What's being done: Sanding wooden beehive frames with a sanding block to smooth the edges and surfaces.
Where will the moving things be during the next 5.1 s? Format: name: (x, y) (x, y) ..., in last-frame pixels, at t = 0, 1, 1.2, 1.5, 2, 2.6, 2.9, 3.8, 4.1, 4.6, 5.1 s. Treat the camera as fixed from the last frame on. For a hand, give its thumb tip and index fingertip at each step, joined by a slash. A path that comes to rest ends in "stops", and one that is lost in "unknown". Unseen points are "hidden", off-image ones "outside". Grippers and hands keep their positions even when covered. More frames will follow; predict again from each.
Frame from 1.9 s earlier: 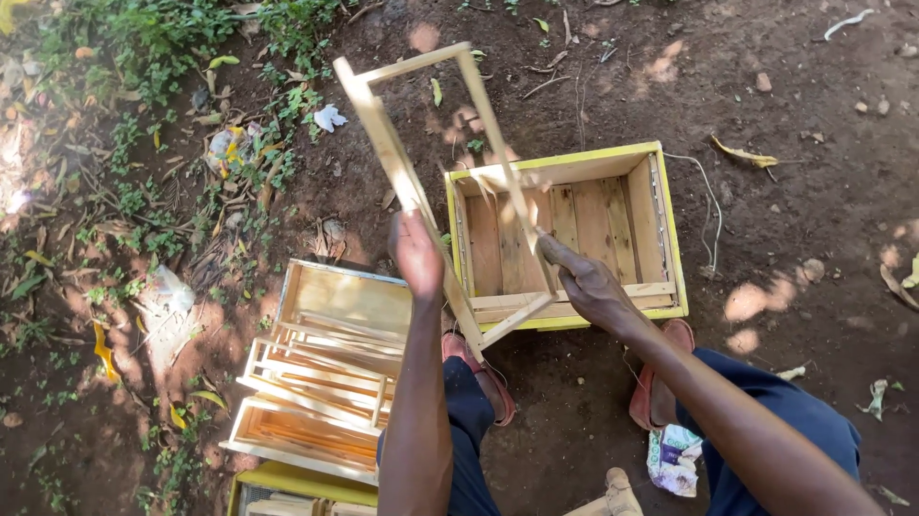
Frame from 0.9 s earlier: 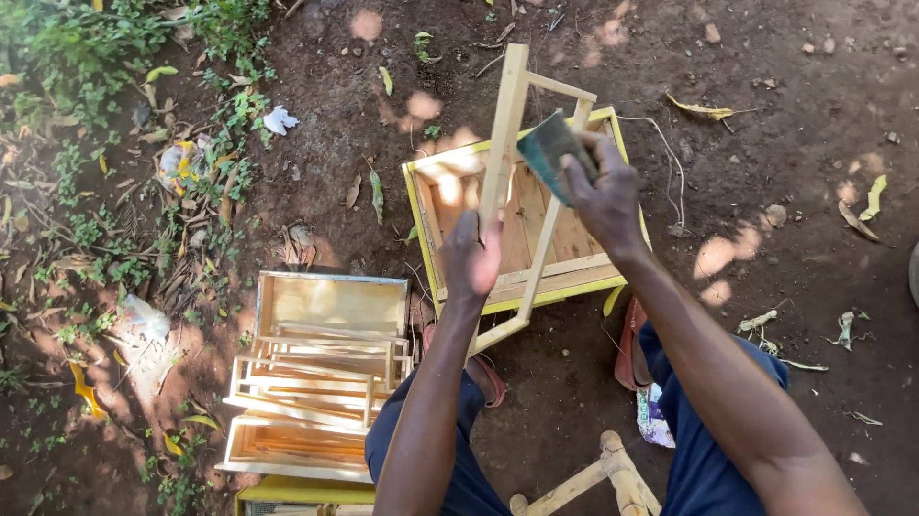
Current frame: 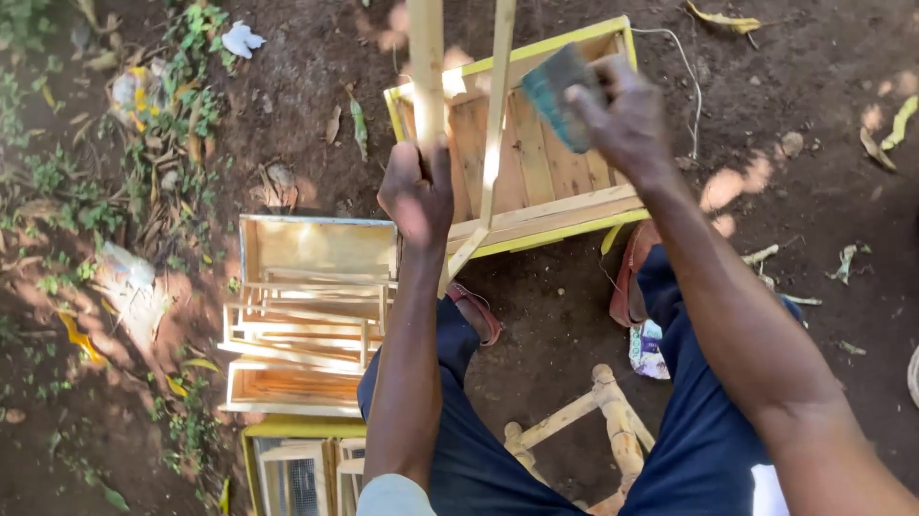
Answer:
wooden beehive frame: (462, 115) (481, 127) (427, 136) (428, 143) (452, 132) (424, 122) (425, 124) (373, 102) (272, 119) (283, 115) (316, 117)
green sanding block: (563, 95) (507, 199) (587, 86) (553, 91) (503, 182) (501, 145) (489, 216) (446, 226) (483, 247) (457, 208) (472, 203)
left hand: (439, 139)/(424, 179) (459, 143)/(445, 172) (380, 135)/(386, 167) (394, 135)/(399, 168) (419, 133)/(419, 154) (378, 136)/(387, 162) (369, 142)/(384, 152) (323, 152)/(350, 153) (264, 172)/(261, 172) (252, 188)/(287, 190) (262, 173)/(296, 184)
right hand: (573, 95)/(582, 86) (514, 189)/(504, 177) (592, 80)/(594, 65) (568, 94)/(575, 51) (517, 181)/(508, 168) (521, 144)/(524, 134) (488, 213)/(504, 217) (475, 239)/(459, 234) (501, 250)/(486, 246) (484, 197)/(450, 189) (519, 178)/(480, 171)

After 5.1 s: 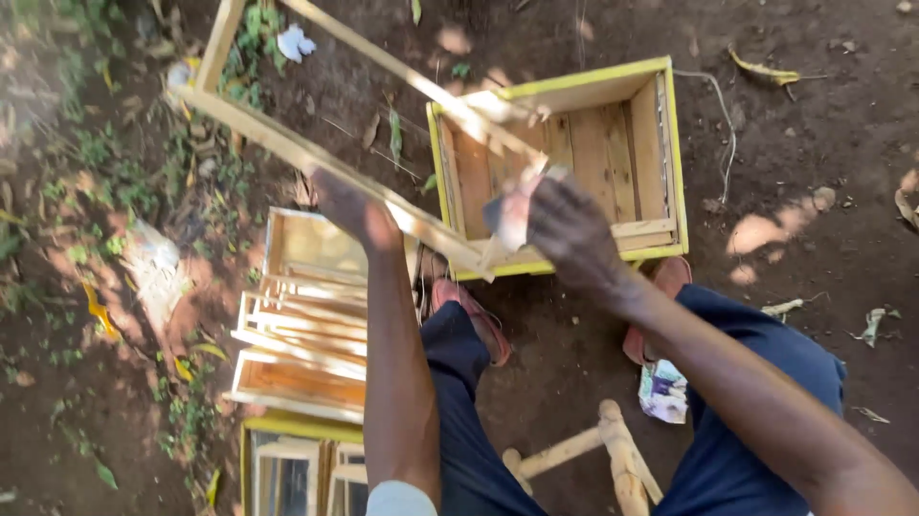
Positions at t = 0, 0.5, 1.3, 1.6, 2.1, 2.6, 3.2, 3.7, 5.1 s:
wooden beehive frame: (366, 122) (379, 138) (379, 131) (469, 124) (563, 167) (537, 175) (496, 167) (499, 151) (530, 111)
green sanding block: (510, 215) (583, 123) (593, 168) (577, 176) (841, 37) (678, 93) (608, 153) (524, 240) hidden
left hand: (311, 170)/(340, 183) (330, 179)/(351, 178) (329, 163)/(371, 157) (393, 151)/(421, 161) (503, 187)/(480, 200) (519, 197)/(495, 188) (483, 183)/(470, 166) (447, 169)/(451, 153) (467, 171)/(457, 151)
right hand: (559, 194)/(521, 185) (606, 144)/(606, 95) (601, 186)/(592, 166) (580, 186)/(567, 178) (859, 48)/(864, 39) (697, 94)/(687, 93) (595, 181)/(603, 141) (542, 246)/(540, 237) unknown

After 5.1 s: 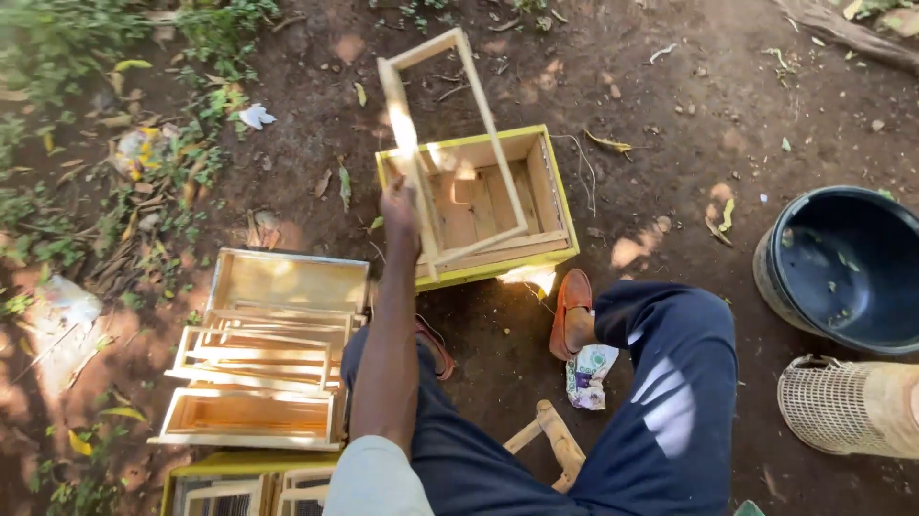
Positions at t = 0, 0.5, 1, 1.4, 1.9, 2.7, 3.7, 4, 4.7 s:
wooden beehive frame: (452, 151) (497, 216) (509, 267) (567, 356) (610, 408) (526, 368) (483, 326) (493, 301) (520, 316)
green sanding block: hidden hidden hidden (558, 359) (615, 207) (714, 271) (613, 301) (599, 345) (555, 420)
left hand: (410, 191)/(401, 180) (440, 249)/(444, 233) (456, 291)/(458, 274) (514, 371)/(510, 345) (539, 421)/(536, 381) (464, 406)/(455, 366) (431, 384)/(422, 346) (441, 370)/(432, 335) (464, 405)/(435, 364)

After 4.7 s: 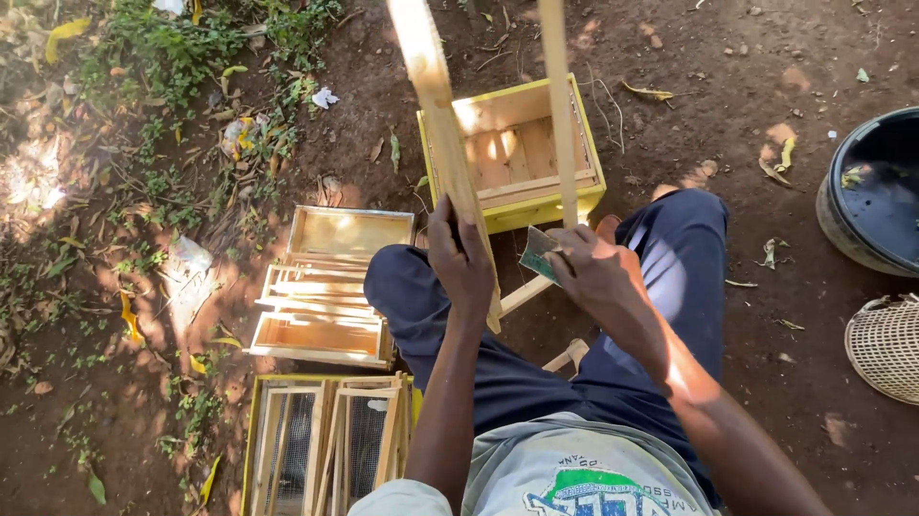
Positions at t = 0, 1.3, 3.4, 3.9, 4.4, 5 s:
wooden beehive frame: (503, 143) (541, 137) (268, 504) outside (317, 496) (316, 451)
green sanding block: (546, 255) (562, 236) hidden hidden (647, 158) (589, 115)
left hand: (457, 217)/(437, 191) (467, 218)/(451, 186) (319, 500)/(329, 489) outside (381, 498)/(362, 500) (322, 445)/(313, 449)
right hand: (543, 252)/(557, 245) (568, 239)/(575, 204) unknown

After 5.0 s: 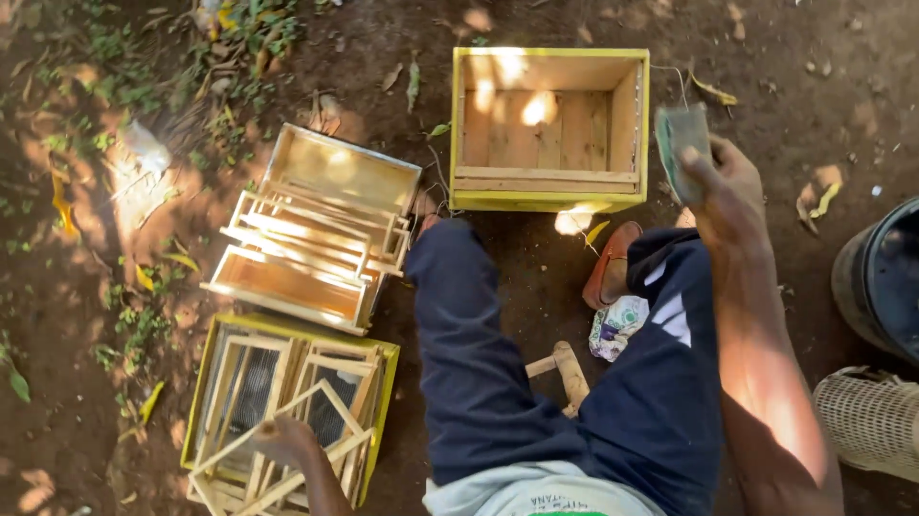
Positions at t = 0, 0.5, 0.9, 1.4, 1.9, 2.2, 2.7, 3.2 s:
wooden beehive frame: (280, 459) (365, 311) (469, 129) (469, 129) (469, 129) (469, 129) (469, 129) hidden
green sanding block: (684, 148) (679, 55) (701, 55) (691, 43) (691, 35) (692, 28) (691, 28) (725, 17)
wooden beehive frame: (546, 173) (546, 173) (553, 186) (551, 144) (548, 128) (554, 131) (546, 139) (543, 127)
left hand: (280, 420)/(270, 422) (501, 152)/(509, 155) (495, 190)/(490, 182) (497, 142)/(489, 147) (489, 126)/(494, 127) (493, 135)/(494, 137) (518, 132)/(515, 138) (516, 125)/(524, 127)
right hand: (683, 154)/(688, 135) (675, 32)/(716, 18) (697, 26)/(709, 17) (682, 20)/(703, 4) (683, 15)/(705, 1) (687, 16)/(706, 14) (687, 14)/(705, 15) (724, 3)/(740, 7)

